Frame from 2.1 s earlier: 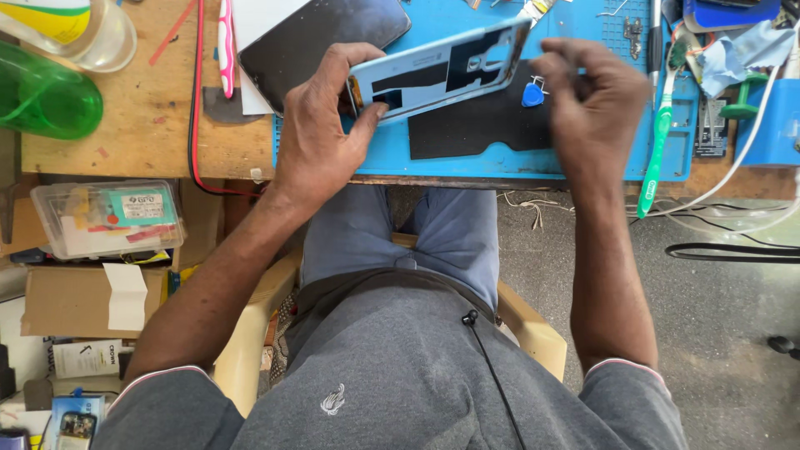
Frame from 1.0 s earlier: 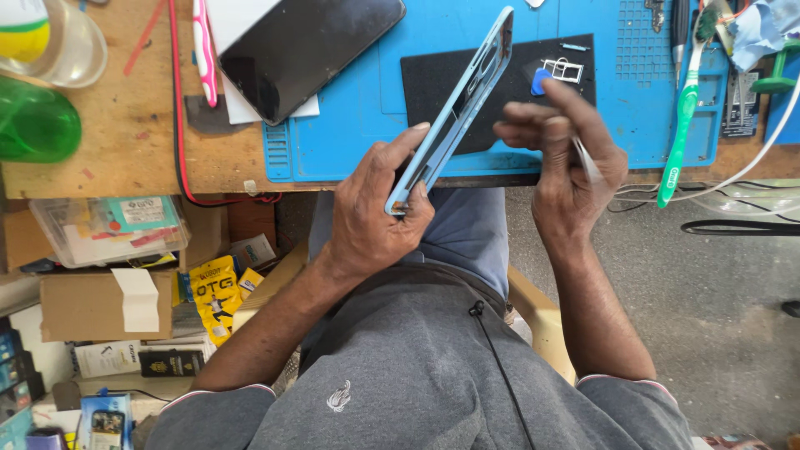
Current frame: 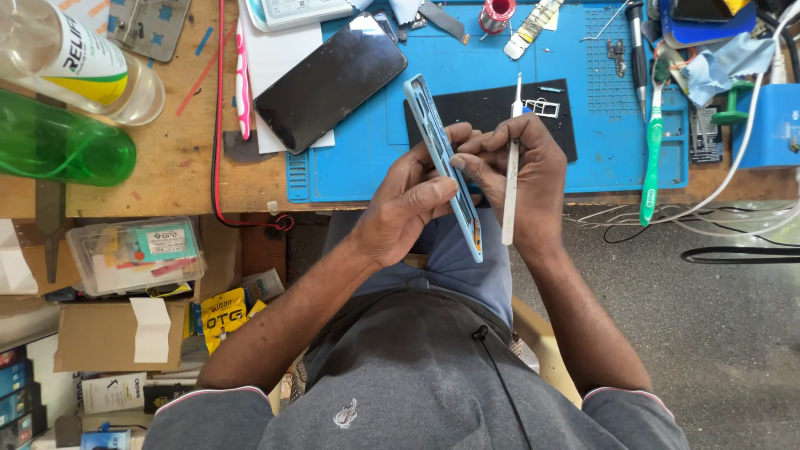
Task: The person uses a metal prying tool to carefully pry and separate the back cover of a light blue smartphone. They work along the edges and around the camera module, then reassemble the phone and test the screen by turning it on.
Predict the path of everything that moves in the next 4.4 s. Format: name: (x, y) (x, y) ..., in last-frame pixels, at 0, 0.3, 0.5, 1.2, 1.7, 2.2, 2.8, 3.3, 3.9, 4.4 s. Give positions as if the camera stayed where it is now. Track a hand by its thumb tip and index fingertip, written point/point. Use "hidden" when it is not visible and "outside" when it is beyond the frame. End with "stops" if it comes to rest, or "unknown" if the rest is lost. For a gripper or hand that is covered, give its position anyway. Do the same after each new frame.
metal tweezers: (512, 162) (519, 167) (560, 171) (527, 191) (526, 187) (526, 185) (527, 187) (528, 183) (542, 171) (548, 158)
left hand: (446, 181)/(465, 132) (446, 186)/(457, 126) (444, 182)/(452, 121) stops
right hand: (463, 156)/(492, 145) (487, 150)/(490, 129) (571, 174)/(551, 98) (476, 166)/(482, 143) (471, 161)/(475, 140) (474, 159)/(477, 139) (474, 160)/(477, 140) (478, 156)/(480, 139) (488, 143)/(482, 132) (495, 134)/(482, 129)

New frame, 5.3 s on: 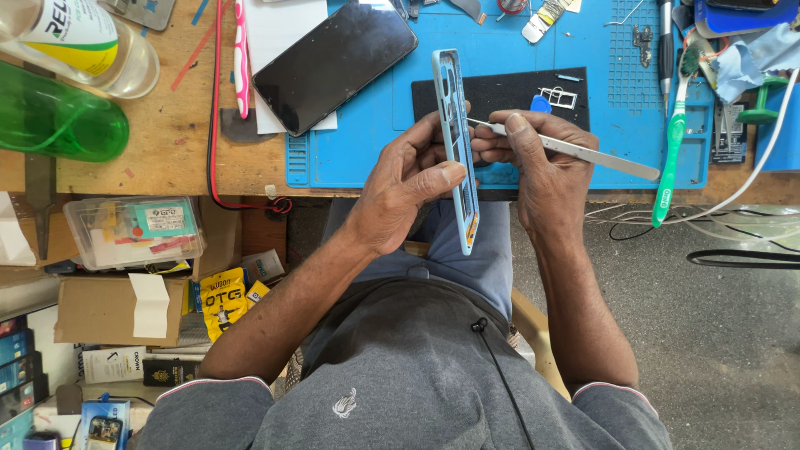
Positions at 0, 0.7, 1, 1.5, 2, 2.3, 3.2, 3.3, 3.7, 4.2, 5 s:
light blue phone back cover: (456, 151) (457, 154) (454, 153) (455, 152) (456, 152) (454, 152) (455, 151) (456, 151) (456, 151) (359, 126) (558, 68)
smartphone with black screen: (335, 65) (335, 65) (335, 65) (335, 65) (335, 65) (335, 65) (335, 65) (335, 65) (335, 65) (335, 65) (353, 31)
metal tweezers: (564, 148) (562, 152) (555, 166) (544, 179) (548, 177) (546, 176) (541, 174) (541, 169) (544, 164) (621, 75) (621, 75)
left hand: (452, 170)/(463, 110) (452, 172)/(463, 110) (450, 169)/(463, 113) (450, 168)/(464, 111) (449, 167)/(463, 112) (449, 167)/(464, 117) (453, 169)/(464, 107) (453, 169)/(460, 103) (452, 167)/(460, 103) (315, 113)/(379, 83) (352, 85)/outside
right hand: (512, 118)/(497, 116) (509, 122)/(494, 116) (497, 137)/(492, 123) (490, 149)/(490, 134) (494, 143)/(490, 133) (492, 144)/(489, 131) (487, 142)/(485, 124) (487, 136)/(488, 119) (494, 132)/(492, 116) (604, 83)/(640, 70) (578, 121)/(568, 78)

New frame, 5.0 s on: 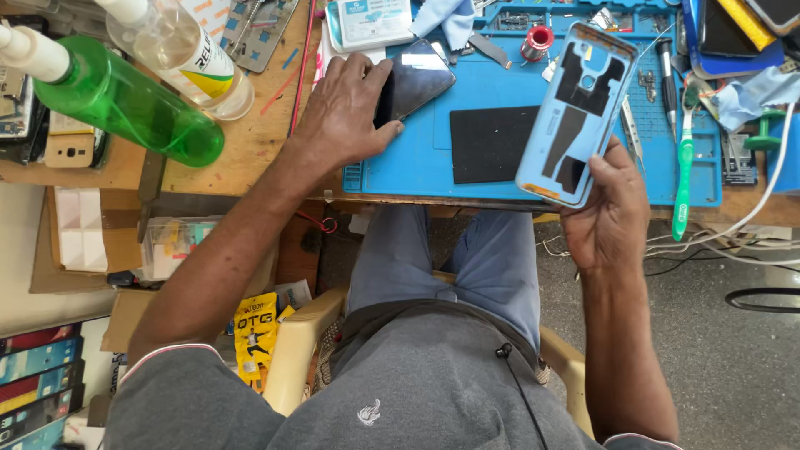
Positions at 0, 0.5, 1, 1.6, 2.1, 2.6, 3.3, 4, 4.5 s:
light blue phone back cover: (576, 115) (564, 82) (485, 70) (476, 82) (481, 82) (484, 82) (485, 88) (478, 92) (496, 106)
smartphone with black screen: (400, 87) (453, 80) (466, 72) (461, 83) (474, 83) (479, 84) (481, 89) (479, 92) (496, 106)
left hand: (395, 130)/(382, 59) (449, 92)/(443, 35) (475, 113)/(458, 44) (471, 116)/(457, 50) (471, 108)/(459, 47) (478, 112)/(461, 43) (475, 105)/(458, 39) (467, 92)/(479, 67) (474, 58)/(490, 45)
right hand: (597, 159)/(586, 124) (588, 113)/(555, 73) (476, 134)/(495, 73) (464, 143)/(486, 83) (488, 166)/(490, 92) (494, 165)/(497, 100) (480, 172)/(501, 95) (495, 144)/(511, 80) (534, 74)/(541, 60)

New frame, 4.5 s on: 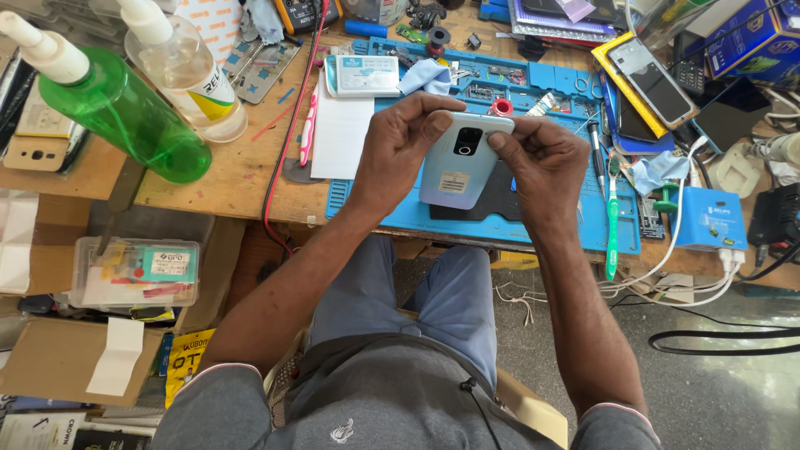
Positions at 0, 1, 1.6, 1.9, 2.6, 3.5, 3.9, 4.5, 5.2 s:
light blue phone back cover: (461, 160) (445, 184) (468, 183) (461, 182) (483, 177) (451, 194) (470, 203) (471, 199) hidden
smartphone with black screen: (461, 160) (445, 182) (468, 180) (462, 179) (483, 176) (451, 192) (470, 201) (472, 197) (496, 141)
left hand: (446, 119)/(458, 111) (430, 178)/(431, 171) (443, 176)/(445, 163) (431, 172)/(434, 163) (466, 173)/(472, 160) (437, 188)/(437, 180) (452, 195)/(449, 186) (444, 201)/(448, 183) (472, 220)/(482, 165)
right hand: (492, 138)/(498, 128) (455, 193)/(463, 176) (488, 196)/(499, 172) (495, 194)/(503, 181) (499, 188)/(511, 167) (460, 201)/(468, 191) (484, 210)/(490, 194) (500, 214)/(503, 196) (502, 165)/(514, 126)

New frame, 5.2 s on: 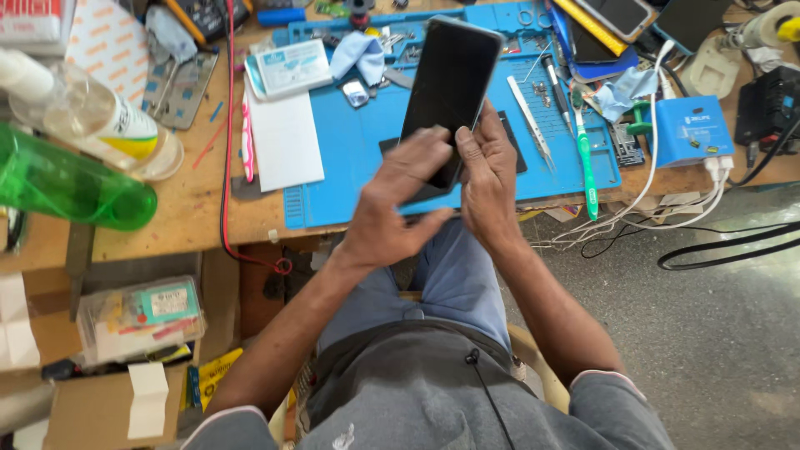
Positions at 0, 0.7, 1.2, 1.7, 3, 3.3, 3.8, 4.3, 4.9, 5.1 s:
smartphone with black screen: (448, 103) (406, 136) (404, 143) (406, 144) (407, 147) (404, 148) (405, 149) (406, 148) (404, 146) (463, 131)
left hand: (440, 192)/(433, 133) (377, 102)/(390, 79) (321, 72)/(418, 65) (315, 74)/(421, 57) (316, 80)/(420, 61) (310, 87)/(415, 65) (312, 88)/(414, 73) (316, 85)/(410, 63) (322, 81)/(409, 69) (293, 46)/(376, 22)
right hand: (458, 127)/(463, 82) (439, 140)/(446, 113) (442, 145)/(464, 108) (441, 146)/(461, 109) (440, 151)/(460, 113) (441, 150)/(451, 121) (442, 151)/(445, 129) (442, 150)/(455, 118) (447, 149)/(451, 117) (482, 128)/(487, 91)

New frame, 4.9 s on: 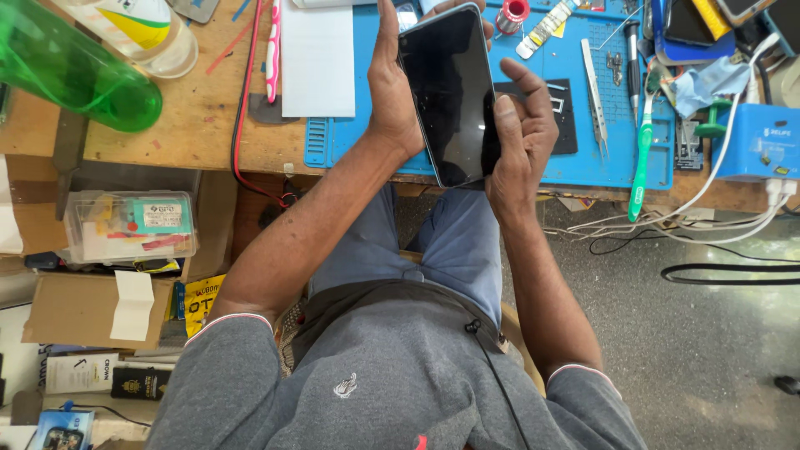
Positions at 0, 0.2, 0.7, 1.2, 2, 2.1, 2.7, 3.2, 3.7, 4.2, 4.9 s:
smartphone with black screen: (450, 94) (514, 91) (537, 105) (444, 104) (468, 120) (468, 122) (473, 125) (472, 124) (471, 124) (470, 120) (412, 105)
SIM card tray: hidden hidden hidden hidden (544, 106) (546, 109) (511, 111) (498, 111) (502, 105) hidden hidden
left hand: outside/(480, 0) outside (450, 103)/(464, 77) (434, 118)/(450, 98) (442, 124)/(444, 104) (447, 125)/(449, 104) (457, 127)/(450, 113) (457, 128)/(456, 110) (458, 127)/(453, 111) (456, 121)/(450, 107) (396, 111)/(408, 61)
right hand: (495, 108)/(507, 71) (538, 91)/(552, 49) (556, 108)/(573, 89) (480, 128)/(500, 90) (553, 120)/(560, 101) (559, 114)/(567, 107) (527, 106)/(521, 90) (514, 109)/(504, 95) (501, 120)/(517, 87) (552, 103)/(551, 70) (555, 101)/(563, 94)

